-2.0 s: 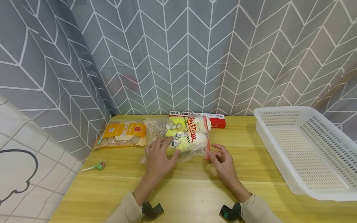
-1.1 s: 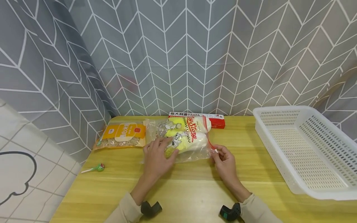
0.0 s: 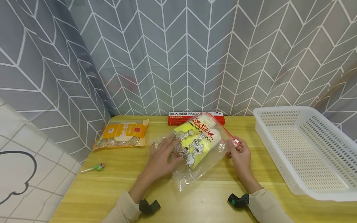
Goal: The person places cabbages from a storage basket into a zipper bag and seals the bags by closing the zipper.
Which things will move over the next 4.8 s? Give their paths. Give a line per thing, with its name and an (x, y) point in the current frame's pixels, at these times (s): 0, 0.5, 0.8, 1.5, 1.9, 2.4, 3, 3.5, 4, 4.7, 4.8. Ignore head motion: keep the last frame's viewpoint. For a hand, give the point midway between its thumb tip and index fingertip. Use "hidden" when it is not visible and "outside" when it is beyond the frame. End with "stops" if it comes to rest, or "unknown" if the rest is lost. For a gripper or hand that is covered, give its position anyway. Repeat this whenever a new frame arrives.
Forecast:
clear Toy Story zipper bag with cabbages: (195, 146) (201, 150) (202, 150) (203, 156) (204, 162) (208, 165) (207, 169) (205, 171) (204, 176) stops
left hand: (180, 148) (181, 149) (180, 148) (182, 150) (186, 158) (187, 158) (187, 158) (174, 147) (169, 148) (171, 152) (171, 152)
right hand: (231, 139) (232, 138) (231, 139) (229, 142) (228, 144) (228, 139) (222, 145) (221, 147) (219, 150) (221, 144) (224, 141)

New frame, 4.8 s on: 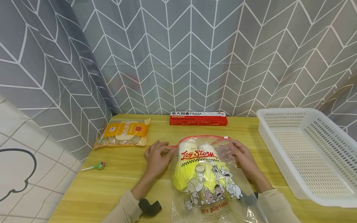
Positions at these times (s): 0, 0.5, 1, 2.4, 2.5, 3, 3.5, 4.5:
clear Toy Story zipper bag with cabbages: (205, 177) (207, 179) (203, 177) (196, 149) (196, 148) (193, 150) stops
left hand: (172, 152) (173, 150) (172, 145) (153, 124) (153, 123) (151, 123) (151, 124) (171, 111)
right hand: (226, 142) (225, 142) (227, 142) (240, 120) (240, 120) (235, 122) (235, 123) (230, 127)

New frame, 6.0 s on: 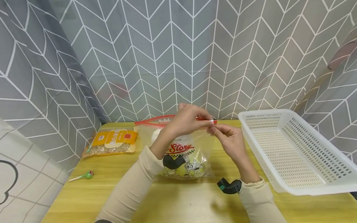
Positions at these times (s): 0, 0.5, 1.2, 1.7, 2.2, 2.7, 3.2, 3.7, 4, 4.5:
left hand: (212, 125) (210, 125) (212, 125) (211, 126) (211, 125) (207, 123) (205, 122) (209, 125) (209, 124) (207, 123)
right hand: (209, 128) (209, 130) (212, 129) (213, 128) (216, 125) stops

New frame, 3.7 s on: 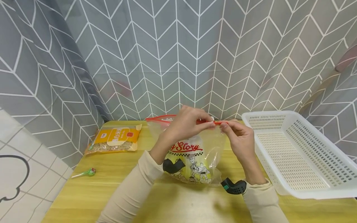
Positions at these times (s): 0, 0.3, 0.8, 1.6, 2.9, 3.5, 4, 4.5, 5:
left hand: (213, 126) (213, 124) (211, 124) (206, 123) (198, 123) (193, 125) (190, 126) (186, 126) (182, 126)

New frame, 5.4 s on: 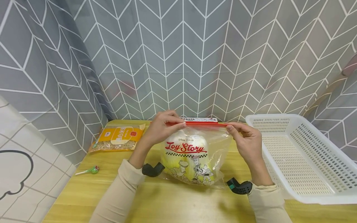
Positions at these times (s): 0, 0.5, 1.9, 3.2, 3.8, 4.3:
clear Toy Story zipper bag with cabbages: (191, 152) (193, 152) (196, 153) (194, 158) (185, 178) (183, 178)
left hand: (184, 126) (181, 126) (167, 125) (166, 128) (158, 145) (158, 145)
right hand: (227, 127) (230, 126) (234, 125) (223, 132) (212, 155) (211, 149)

